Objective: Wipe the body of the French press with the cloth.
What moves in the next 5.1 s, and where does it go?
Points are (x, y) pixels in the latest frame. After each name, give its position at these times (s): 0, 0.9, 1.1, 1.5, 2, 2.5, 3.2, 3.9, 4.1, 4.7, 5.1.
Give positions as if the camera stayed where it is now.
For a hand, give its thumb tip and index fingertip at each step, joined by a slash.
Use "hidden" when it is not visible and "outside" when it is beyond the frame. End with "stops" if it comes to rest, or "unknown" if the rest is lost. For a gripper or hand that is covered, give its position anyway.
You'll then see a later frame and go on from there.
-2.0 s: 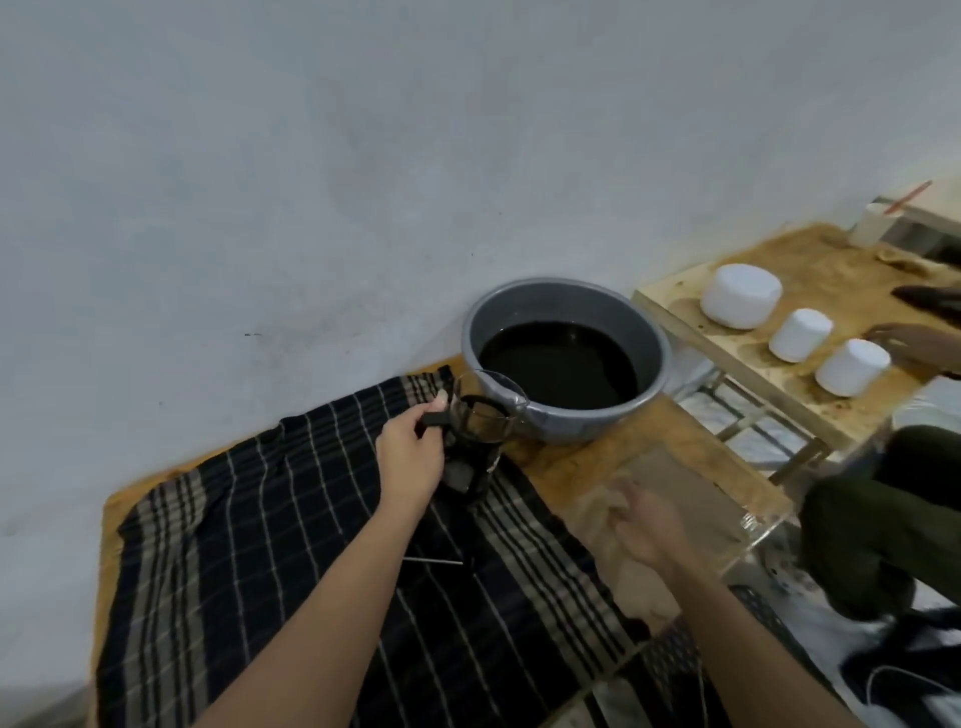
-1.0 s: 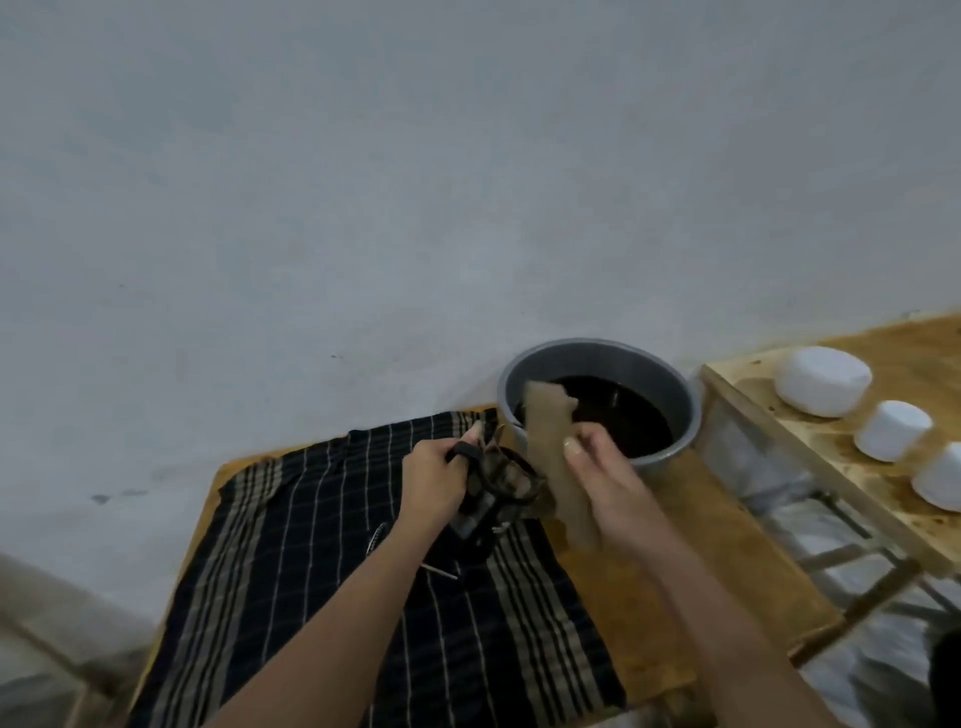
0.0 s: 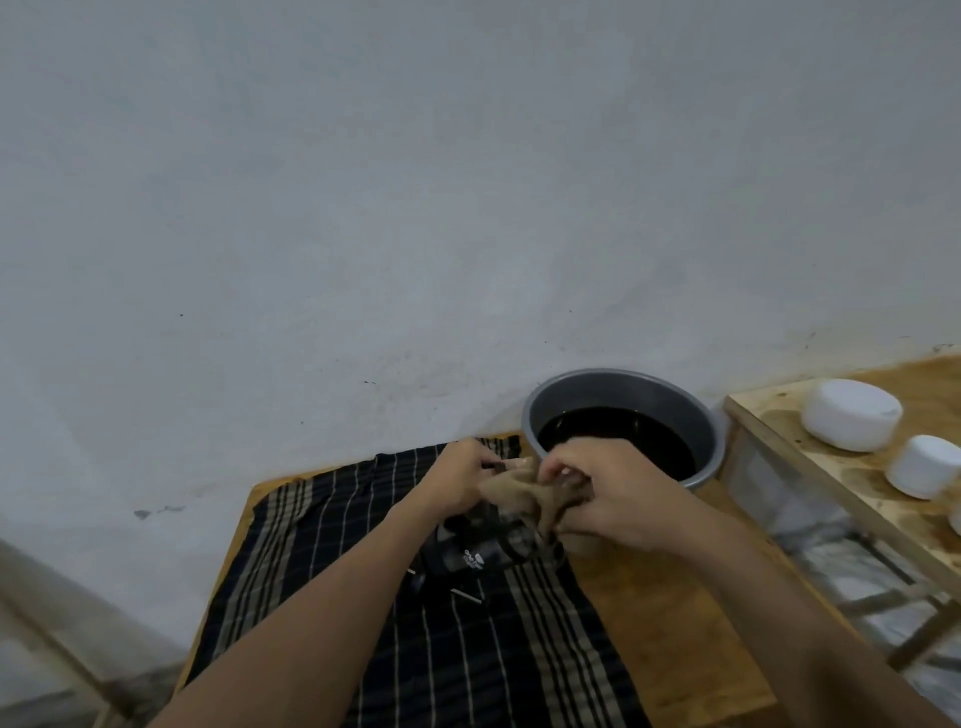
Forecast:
glass French press carafe with black frame: (478, 537) (475, 529) (465, 532) (470, 525) (469, 511) (455, 481) (447, 490) (450, 489) (430, 485) (417, 511) (407, 506)
small brown wiping cloth: (526, 497) (464, 537) (450, 541) (451, 533) (446, 514) (442, 483) (428, 495) (440, 491) (458, 475) (436, 494) (492, 432)
left hand: (505, 478)/(504, 498) (532, 470)/(510, 491) (520, 474)/(496, 498) (523, 461)/(508, 478) (522, 440)/(481, 463) (498, 409)/(446, 439) (500, 415)/(447, 437) (494, 415)/(444, 442) (477, 413)/(423, 438) (431, 450)/(421, 470) (417, 460)/(417, 486)
right hand: (543, 522)/(538, 496) (481, 560)/(455, 547) (466, 552)/(447, 537) (458, 524)/(447, 527) (462, 532)/(437, 511) (475, 500)/(461, 503) (452, 495)/(446, 504) (448, 471)/(429, 477) (471, 497)/(460, 483) (426, 524)/(458, 522) (501, 386)/(480, 401)

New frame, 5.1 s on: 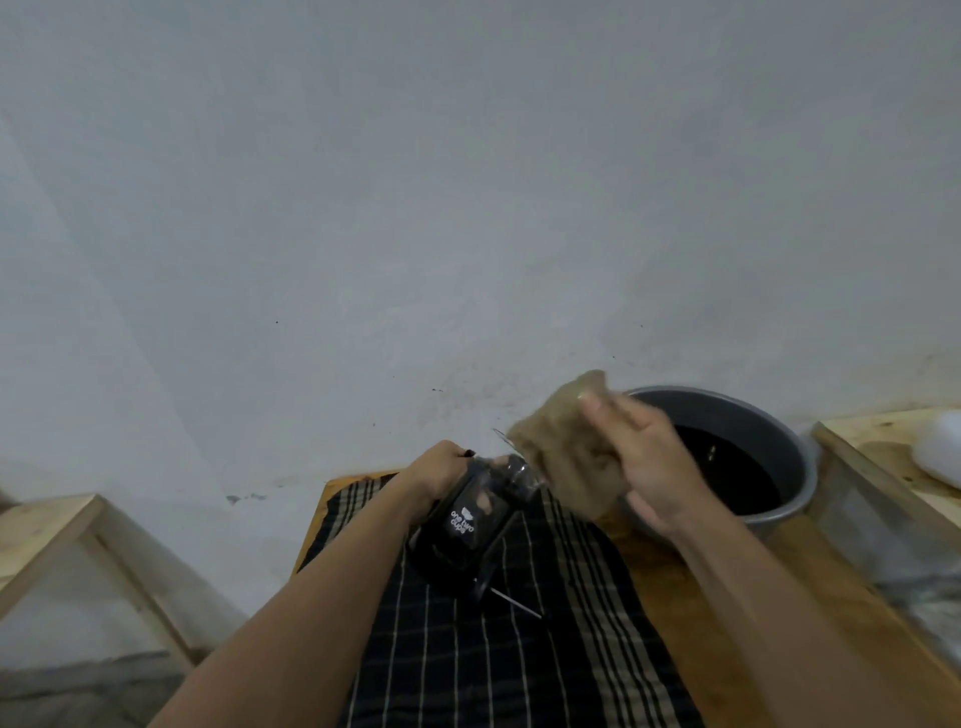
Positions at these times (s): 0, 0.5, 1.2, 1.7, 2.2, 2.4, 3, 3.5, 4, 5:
glass French press carafe with black frame: (473, 513) (494, 506) (484, 501) (473, 476) (522, 454) (489, 421) (507, 433) (475, 406) (495, 400) (534, 440)
small brown wiping cloth: (571, 447) (551, 459) (550, 519) (567, 459) (541, 398) (531, 403) (533, 418) (551, 425) (560, 435) (547, 417)
left hand: (484, 468)/(483, 494) (491, 434)/(485, 472) (487, 418)/(461, 466) (437, 422)/(449, 450) (470, 433)/(490, 451) (446, 428)/(462, 436) (458, 441)/(476, 432) (465, 455)/(471, 441) (482, 441)/(488, 426) (484, 434)/(514, 431)
right hand: (577, 401)/(555, 415) (561, 424)/(541, 444) (536, 482)/(529, 485) (569, 420)/(568, 417) (539, 359)/(527, 377) (488, 424)/(510, 411) (528, 389)/(509, 407) (484, 431)/(494, 427) (531, 411)/(519, 418) (544, 358)/(520, 394)

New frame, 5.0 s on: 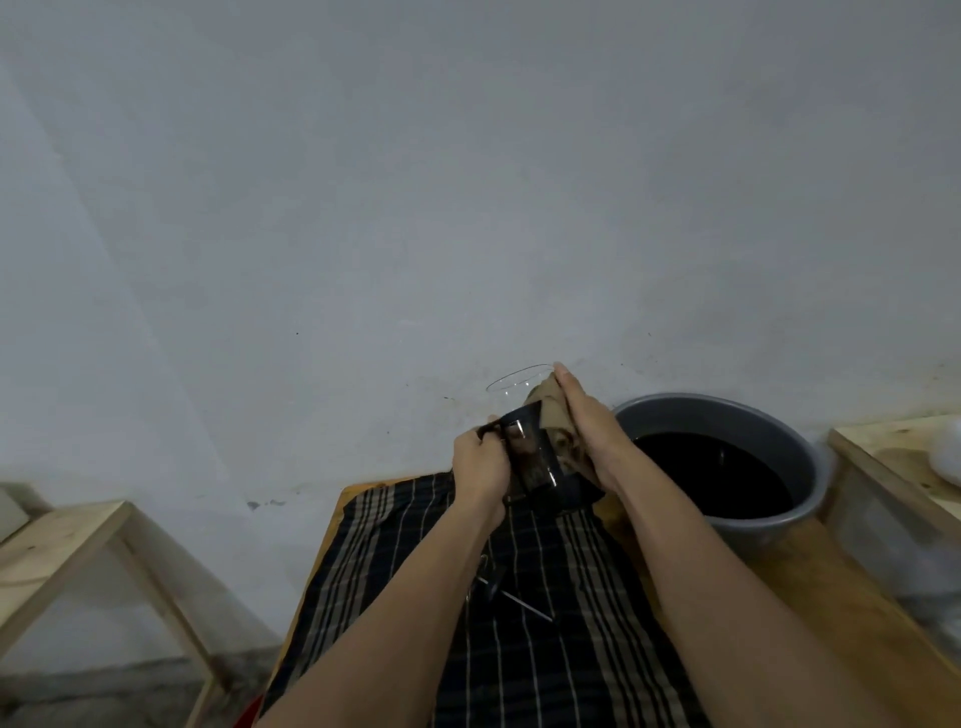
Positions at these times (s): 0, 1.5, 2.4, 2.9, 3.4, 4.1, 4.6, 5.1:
glass French press carafe with black frame: (541, 443) (511, 427) (601, 567) (619, 563) (613, 585) (541, 466) (525, 451) (525, 457)
small brown wiping cloth: (553, 420) (524, 386) (619, 567) (686, 589) (739, 623) (749, 620) stops
left hand: (493, 437)/(521, 434) (472, 419)/(493, 424) (579, 509)/(626, 480) (574, 520)/(594, 507) (577, 559)/(590, 541) (514, 472)/(519, 472) (500, 455)/(502, 457) (495, 492)/(489, 505)
right hand: (549, 363)/(527, 399) (515, 376)/(523, 391) (614, 513)/(604, 532) (677, 576)/(691, 560) (709, 627)/(726, 636) (530, 487)/(547, 443) (524, 477)/(533, 436) (533, 507)/(537, 499)

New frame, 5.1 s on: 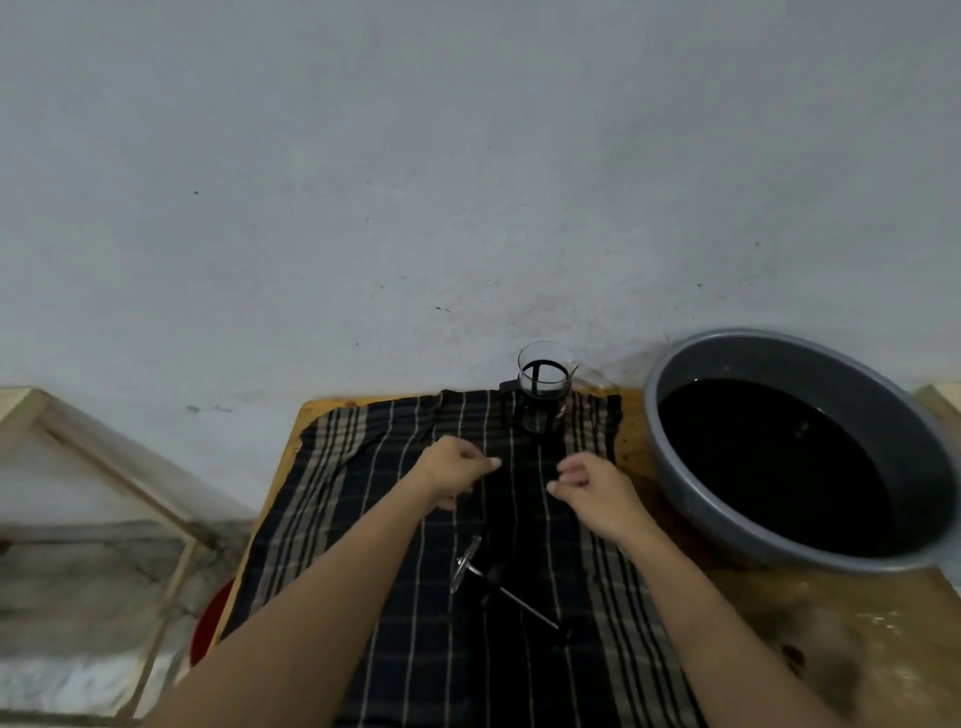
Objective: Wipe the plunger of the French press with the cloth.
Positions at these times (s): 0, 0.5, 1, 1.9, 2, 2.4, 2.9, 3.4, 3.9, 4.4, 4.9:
small brown wiping cloth: (808, 660) (808, 660) (808, 660) (785, 661) (786, 657) (729, 650) (774, 584) (759, 565) (736, 565) (759, 524) (770, 537)
metal plunger with black lid: (493, 581) (491, 596) (599, 618) (636, 669) (620, 658) (682, 635) (679, 624) (724, 630) (709, 614) (708, 625) (650, 575)
left hand: (499, 456)/(488, 465) (491, 570)/(487, 565) (610, 601)/(619, 602) (646, 628)/(671, 622) (632, 616)/(656, 612) (691, 626)/(714, 638) (666, 612)/(689, 635) (760, 629)/(724, 569) (651, 608)/(671, 621) (674, 608)/(689, 631) (631, 590)/(622, 596)
right hand: (548, 484)/(553, 467) (539, 635)/(540, 630) (605, 689)/(592, 701) (749, 673)/(758, 641) (772, 668)/(771, 648) (741, 643)/(735, 578) (830, 572)/(791, 545) (790, 538)/(758, 562) (770, 528)/(723, 531) (767, 536)/(783, 486) (810, 512)/(789, 484)

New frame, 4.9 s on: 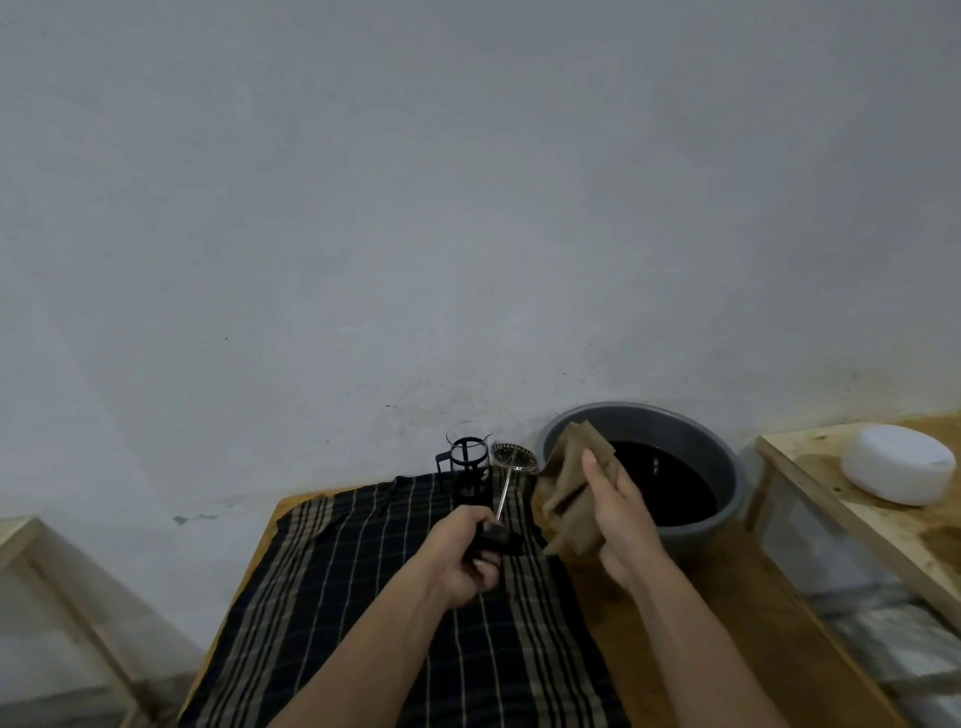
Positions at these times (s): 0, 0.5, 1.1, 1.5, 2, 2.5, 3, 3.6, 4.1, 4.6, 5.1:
small brown wiping cloth: (572, 485) (532, 497) (554, 499) (561, 504) (538, 513) (514, 510) (483, 509) (549, 498) (570, 464) (525, 520) (519, 526)
metal plunger with black lid: (502, 510) (506, 555) (532, 560) (498, 497) (543, 503) (535, 483) (521, 484) (514, 533) (480, 512) (487, 537) (465, 511)
left hand: (499, 534)/(488, 528) (510, 542)/(515, 543) (501, 517)/(522, 526) (472, 506)/(498, 517) (496, 512)/(527, 518) (482, 495)/(523, 506) (474, 502)/(496, 529) (482, 528)/(509, 536) (425, 501)/(450, 522) (444, 484)/(451, 500) (446, 452)/(455, 471)
right hand: (576, 456)/(569, 447) (513, 500)/(537, 489) (532, 506)/(549, 485) (544, 487)/(543, 482) (523, 496)/(520, 501) (491, 516)/(501, 536) (458, 519)/(467, 560) (535, 466)/(529, 479) (540, 468)/(555, 459) (523, 523)/(516, 523) (495, 530)/(489, 513)

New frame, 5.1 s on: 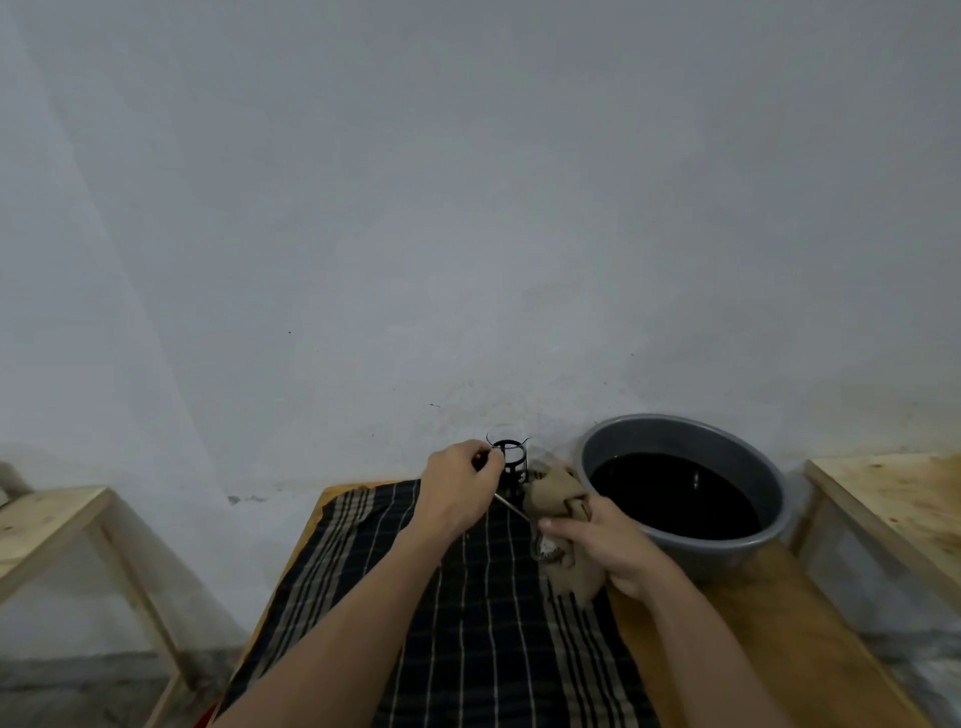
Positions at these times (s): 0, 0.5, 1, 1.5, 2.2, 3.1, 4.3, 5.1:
small brown wiping cloth: (562, 522) (547, 527) (555, 487) (537, 509) (523, 490) (575, 462) (569, 460) (566, 452)
metal plunger with black lid: (509, 504) (513, 481) (483, 513) (478, 527) (476, 501) (441, 503) (505, 513) (514, 530)
left hand: (494, 447)/(500, 465) (507, 465)/(514, 463) (488, 443)/(495, 472) (468, 452)/(480, 455) (478, 446)/(494, 411) (453, 427)/(464, 437) (506, 514)/(512, 527) (504, 531)/(503, 546)
right hand: (538, 525)/(531, 509) (525, 517)/(523, 505) (527, 485)/(524, 484) (511, 486)/(510, 487) (499, 476)/(491, 509) (573, 420)/(558, 431) (552, 443)/(551, 453) (540, 439)/(542, 448)

